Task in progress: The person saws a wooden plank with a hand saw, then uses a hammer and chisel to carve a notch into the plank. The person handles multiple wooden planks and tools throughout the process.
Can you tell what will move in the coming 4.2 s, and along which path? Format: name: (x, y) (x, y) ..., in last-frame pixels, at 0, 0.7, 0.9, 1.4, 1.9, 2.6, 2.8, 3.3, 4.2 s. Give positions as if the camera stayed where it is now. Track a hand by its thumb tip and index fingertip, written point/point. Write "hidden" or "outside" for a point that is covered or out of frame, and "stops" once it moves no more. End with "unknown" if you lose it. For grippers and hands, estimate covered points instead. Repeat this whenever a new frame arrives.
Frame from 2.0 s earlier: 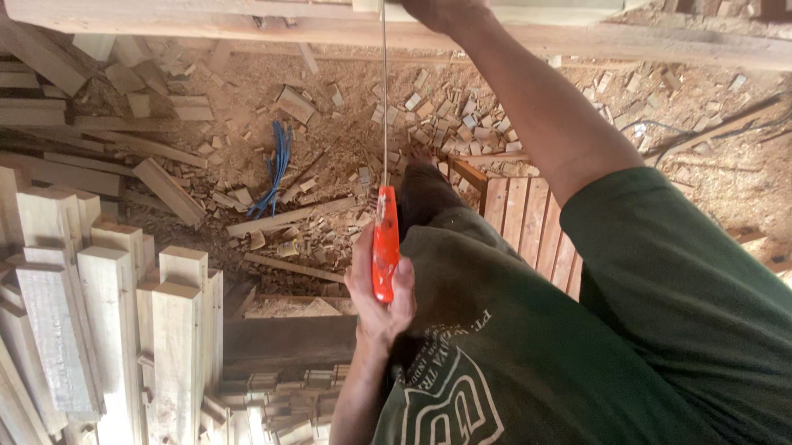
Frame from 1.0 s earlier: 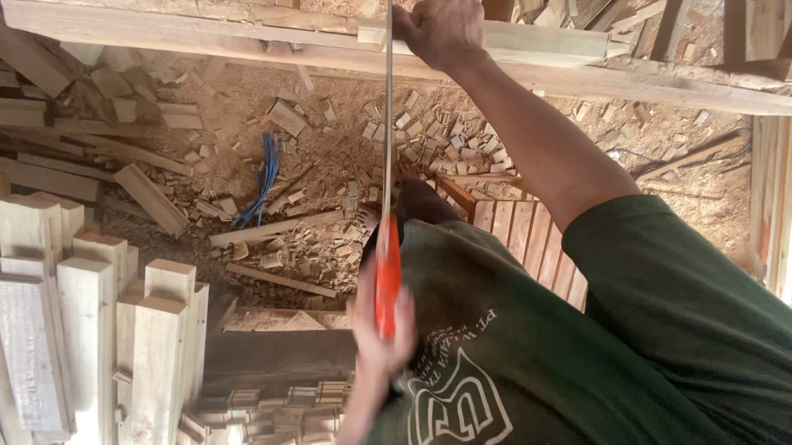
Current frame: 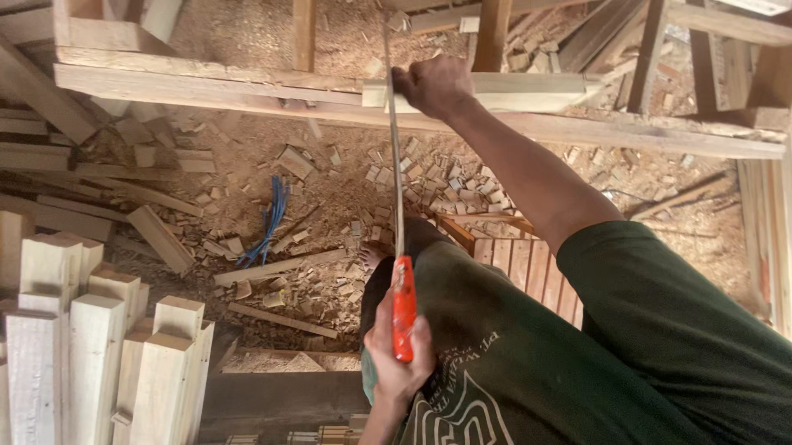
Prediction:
hand saw with orange handle: (400, 229) (387, 277) (384, 262) (389, 201) (383, 266) (393, 153) (390, 163) (310, 210) (299, 244)
short yellowish plank with tenon: (485, 91) (479, 101) (478, 102) (481, 104) (479, 105) (480, 97) (478, 97) (476, 103) (517, 101)
left hand: (416, 323)/(396, 288) (399, 371)/(376, 333) (397, 329)/(380, 294) (403, 261)/(386, 234) (400, 331)/(381, 294) (419, 219)/(401, 209) (414, 237)/(404, 230) (316, 292)/(331, 291) (296, 338)/(310, 335)
right hand: (391, 78)/(425, 104) (399, 67)/(410, 99) (397, 67)/(410, 96) (396, 68)/(409, 95) (395, 75)/(410, 99) (393, 73)/(405, 100) (385, 68)/(402, 91) (347, 83)/(376, 84) (497, 65)/(505, 57)

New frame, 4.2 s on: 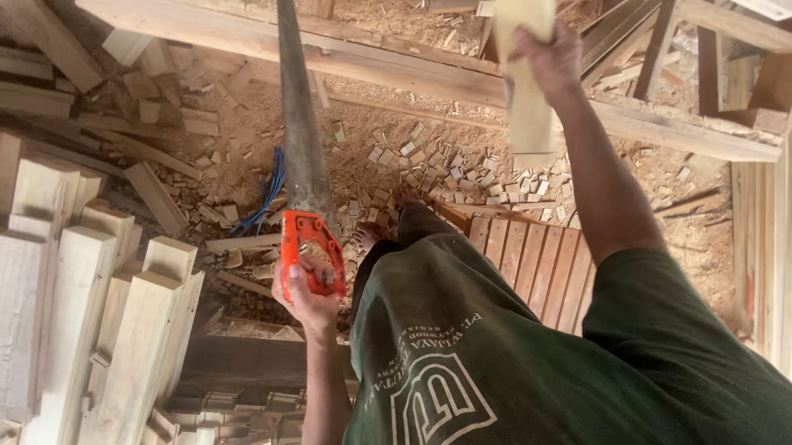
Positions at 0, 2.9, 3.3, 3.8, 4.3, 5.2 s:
hand saw with orange handle: (306, 179) (403, 167) (406, 166) (409, 171) (418, 118) (424, 113)
short yellowish plank with tenon: (528, 68) (513, 70) (507, 70) stops
left hand: (294, 269)/(307, 272) (407, 236)/(400, 234) (410, 232)/(398, 238) (414, 247)/(405, 256) (423, 187)/(418, 188) (437, 172)/(425, 163)
right hand: (513, 27)/(520, 24) (423, 35)/(435, 44) (421, 33)/(432, 53) (421, 32)/(433, 58) (422, 22)/(435, 44) (417, 45)/(440, 66)

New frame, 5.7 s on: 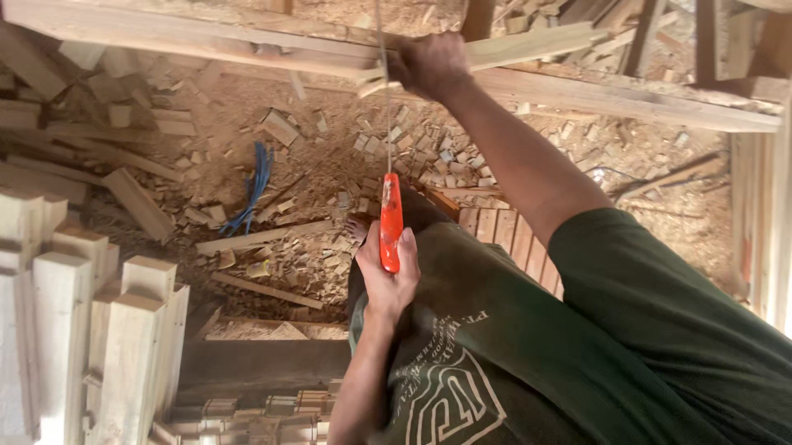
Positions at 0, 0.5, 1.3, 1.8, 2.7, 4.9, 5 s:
hand saw with orange handle: (390, 167) (389, 147) (390, 147) (393, 112) (348, 148) (331, 188) (358, 188)
left hand: (412, 223)/(405, 223) (400, 208)/(385, 178) (402, 216)/(396, 194) (406, 166)/(399, 148) (308, 227)/(331, 233) (336, 267)/(346, 265) (364, 259)/(367, 256)
right hand: (383, 55)/(401, 64) (401, 2)/(409, 28) (398, 3)/(413, 39) (408, 5)/(414, 36) outside/(412, 32) stops

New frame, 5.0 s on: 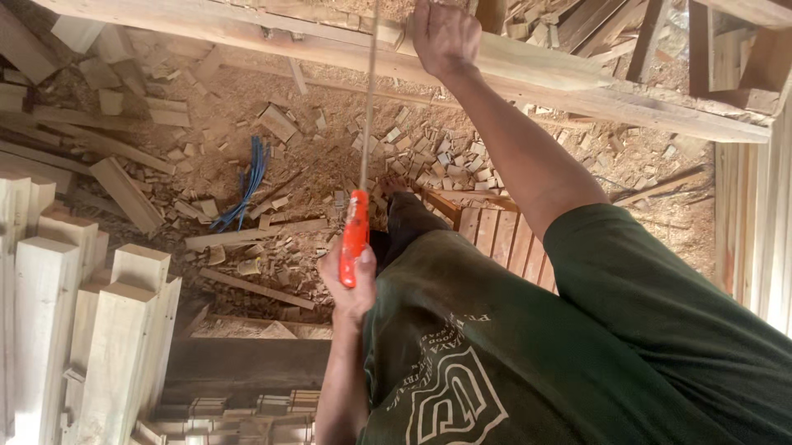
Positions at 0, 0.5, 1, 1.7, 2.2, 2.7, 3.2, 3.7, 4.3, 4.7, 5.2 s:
hand saw with orange handle: (363, 179) (385, 207) (395, 110) (295, 185) outside outside outside stops
short yellowish plank with tenon: (497, 57) (496, 57) (499, 59) (498, 43) (457, 14) (461, 10) (496, 51) (496, 51) (496, 51) (479, 76) (714, 34)
short whitish plank with tenon: outside outside outside outside outside outside outside outside (28, 221) (248, 77) (406, 14)
left hand: (366, 252)/(367, 250) (387, 290)/(387, 279) (396, 158)/(396, 165) (308, 285)/(309, 275) outside outside (107, 421)/(81, 441) (18, 318)/outside (56, 278)/outside (292, 119)/(244, 31) (450, 39)/outside
right hand: outside/(424, 25) outside/(427, 22) (408, 4)/(422, 23) outside outside outside (445, 6)/outside (640, 166)/(689, 141) (630, 234)/(670, 225) (481, 115)/(509, 55) (690, 52)/(668, 69)

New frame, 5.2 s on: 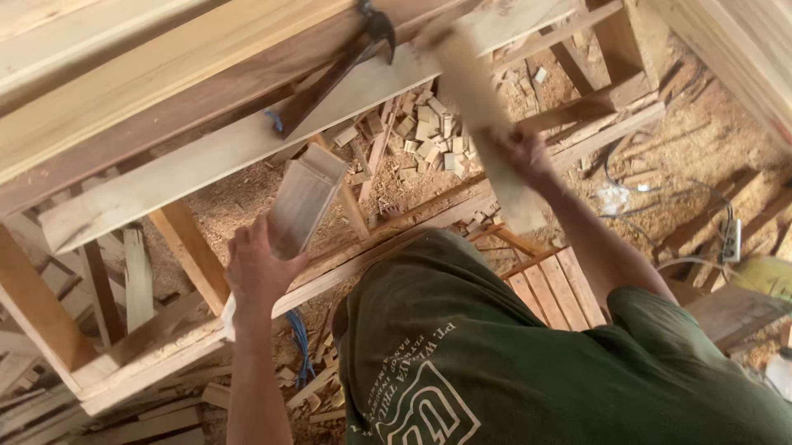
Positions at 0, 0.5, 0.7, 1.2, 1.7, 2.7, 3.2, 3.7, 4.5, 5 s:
short yellowish plank with tenon: (485, 124) (496, 37) (520, 7) outside stops
short whitish plank with tenon: (291, 222) (374, 112) (410, 87) (487, 10) outside hidden hidden hidden hidden outside
long grooved plank: outside outside outside outside outside outside outside outside outside (271, 360)
left hand: (309, 260)/(261, 214) (378, 164)/(340, 104) (409, 137)/(376, 72) (477, 50)/outside (413, 70)/(396, 26) (326, 361)/(338, 357) (329, 428)/(340, 412) outside outside (215, 435)/(225, 401)
right hand: (486, 132)/(489, 136) (480, 36)/(485, 54) (450, 80)/(454, 82) (534, 61)/(487, 61) outside/(439, 14) (208, 311)/(171, 304) outside outside (282, 267)/(248, 266) (390, 259)/(334, 241)

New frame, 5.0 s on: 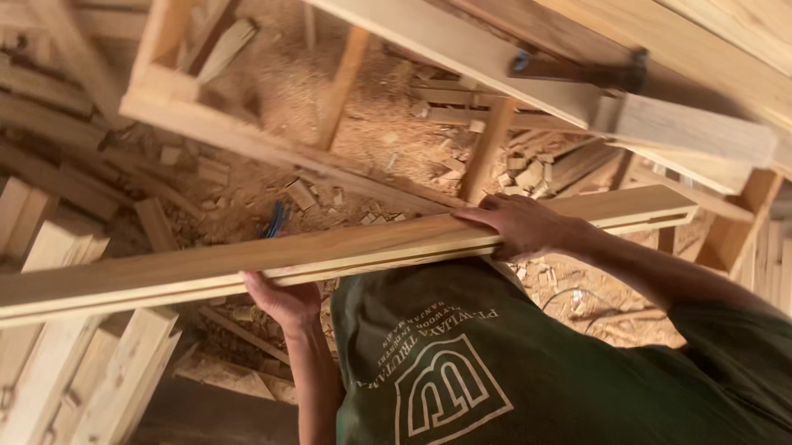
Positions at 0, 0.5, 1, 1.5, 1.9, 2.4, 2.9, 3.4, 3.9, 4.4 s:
long grooved plank: (334, 253) (456, 174) (419, 121) (54, 152) stops
long grooved plank: (118, 377) (118, 377) (118, 377) (118, 377) (69, 415) (93, 401) (164, 361) (4, 319) (206, 48) (580, 231)
left hand: (246, 270)/(269, 249) (446, 176)/(450, 183) (465, 151)/(466, 162) (281, 251)/(294, 251) (268, 360)/(279, 350) (162, 398)/(186, 360) (116, 424)/(112, 385) outside (146, 27)/(236, 27) (522, 298)/(550, 217)
right hand: (486, 265)/(454, 212) (591, 276)/(587, 226) (599, 201)/(604, 183) (265, 233)/(211, 203) (149, 332)/(56, 359) (181, 275)/(147, 286) (387, 156)/(361, 140) (352, 241)/(325, 209) unknown

